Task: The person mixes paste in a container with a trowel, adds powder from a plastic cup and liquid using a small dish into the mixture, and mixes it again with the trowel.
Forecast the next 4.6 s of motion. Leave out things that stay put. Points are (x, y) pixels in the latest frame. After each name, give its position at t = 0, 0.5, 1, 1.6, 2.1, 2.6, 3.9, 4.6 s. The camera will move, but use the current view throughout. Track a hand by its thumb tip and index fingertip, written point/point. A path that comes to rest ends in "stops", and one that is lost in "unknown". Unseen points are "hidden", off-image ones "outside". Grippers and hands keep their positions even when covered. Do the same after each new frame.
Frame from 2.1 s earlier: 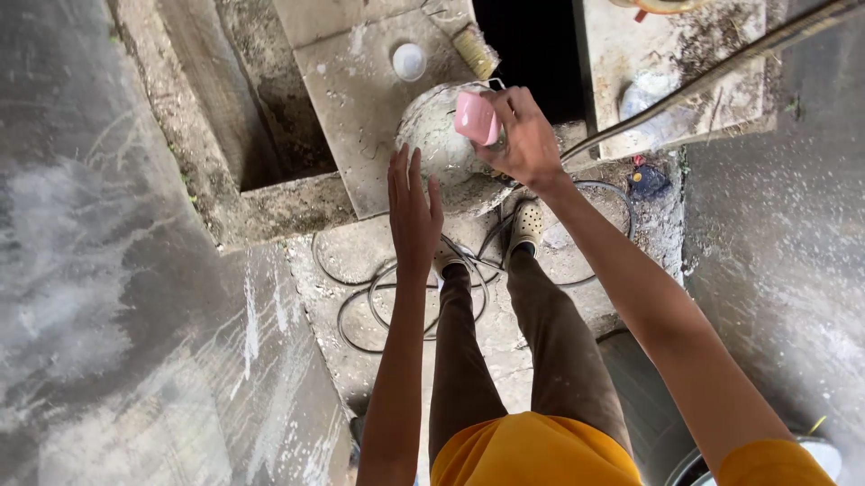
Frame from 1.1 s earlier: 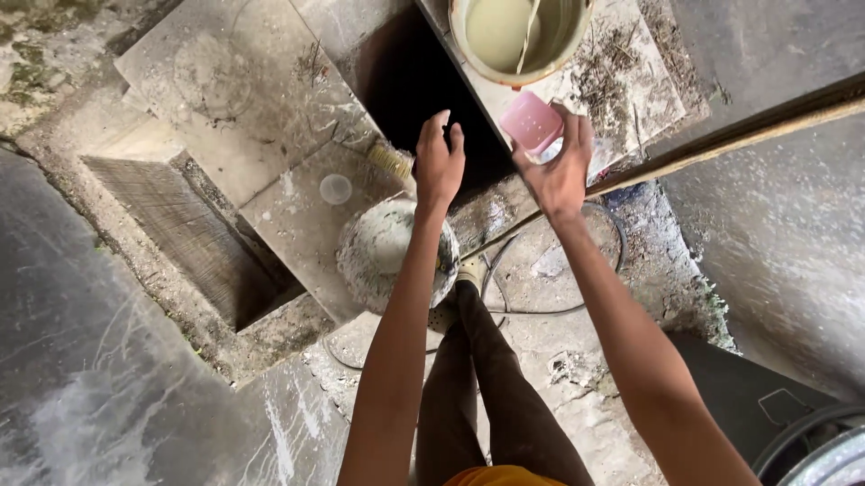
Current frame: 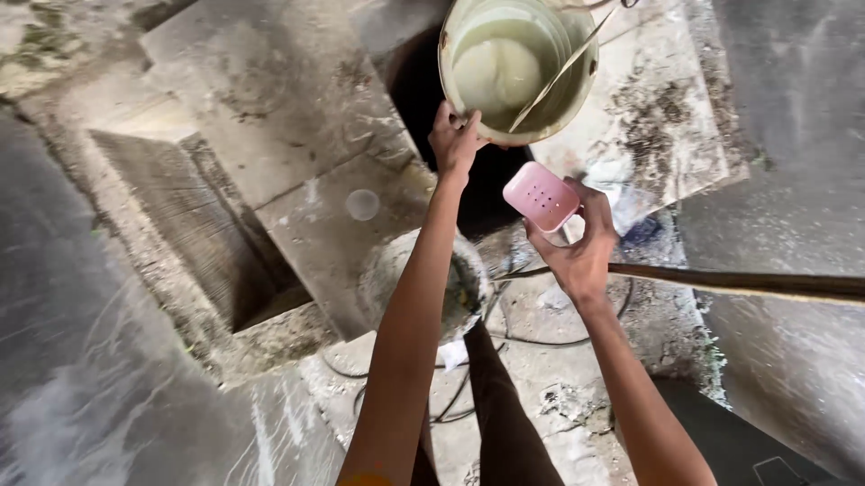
pink plastic soap dish: (542, 197) (450, 225) (463, 314) (483, 378) (484, 372) (477, 373) (484, 367) (487, 364)
beige water bucket on a rope: (516, 68) (278, 187) (314, 326) (331, 399) (352, 400) (346, 404) (321, 419) (317, 416)
left hand: (479, 110)/(467, 109) (280, 251)/(258, 233) (305, 375)/(288, 354) (321, 424)/(313, 416) (346, 413)/(330, 398) (353, 414)/(345, 401) (350, 422)/(311, 405) (338, 424)/(305, 406)
right hand: (530, 218)/(565, 178) (450, 251)/(465, 204) (460, 333)/(476, 297) (476, 396)/(500, 366) (481, 391)/(501, 358) (473, 394)/(493, 361) (478, 385)/(502, 354) (483, 382)/(507, 353)

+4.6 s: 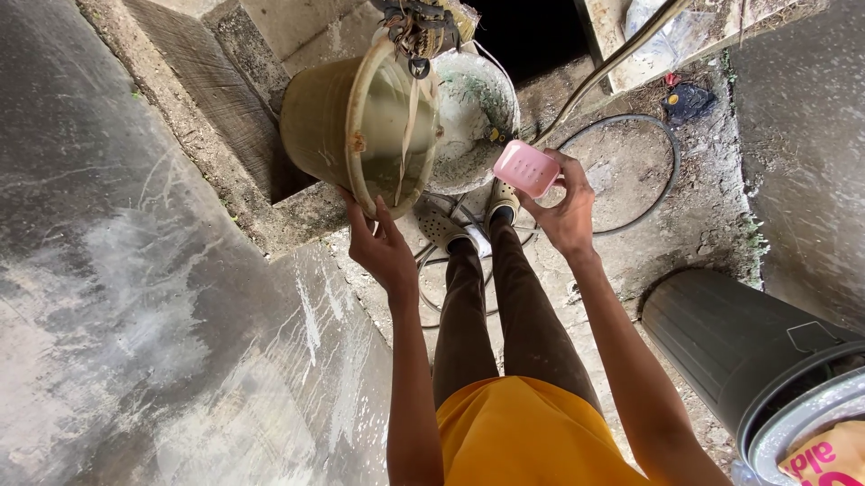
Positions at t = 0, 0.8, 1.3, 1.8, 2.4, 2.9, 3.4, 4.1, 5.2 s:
pink plastic soap dish: (526, 169) (500, 132) outside outside outside outside (341, 57) stops
beige water bucket on a rope: (365, 128) (309, 40) outside outside outside outside outside outside hidden
trowel with black and yellow handle: (491, 132) (491, 132) (491, 132) (491, 132) (491, 132) (491, 132) (491, 132) hidden (471, 125)
left hand: (380, 204)/(346, 188) (298, 112)/(293, 112) (313, 5)/(312, 14) outside (351, 76)/(354, 74) (356, 84)/(361, 81) (333, 102)/(327, 97) (381, 147)/(372, 135) (403, 143)/(400, 143)
right hand: (520, 190)/(548, 153) (506, 166)/(533, 119) outside outside outside outside (369, 87)/(380, 44) (449, 97)/(456, 80) (473, 145)/(475, 126)

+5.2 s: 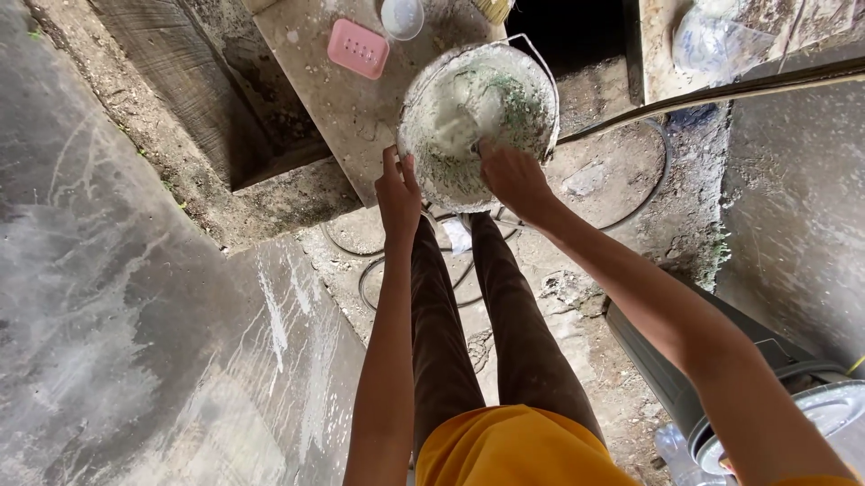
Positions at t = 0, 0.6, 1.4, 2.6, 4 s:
right hand: (485, 161)/(489, 139) (488, 157)/(494, 136) (489, 162)/(494, 164) (473, 140)/(474, 127) (488, 160)/(493, 157)

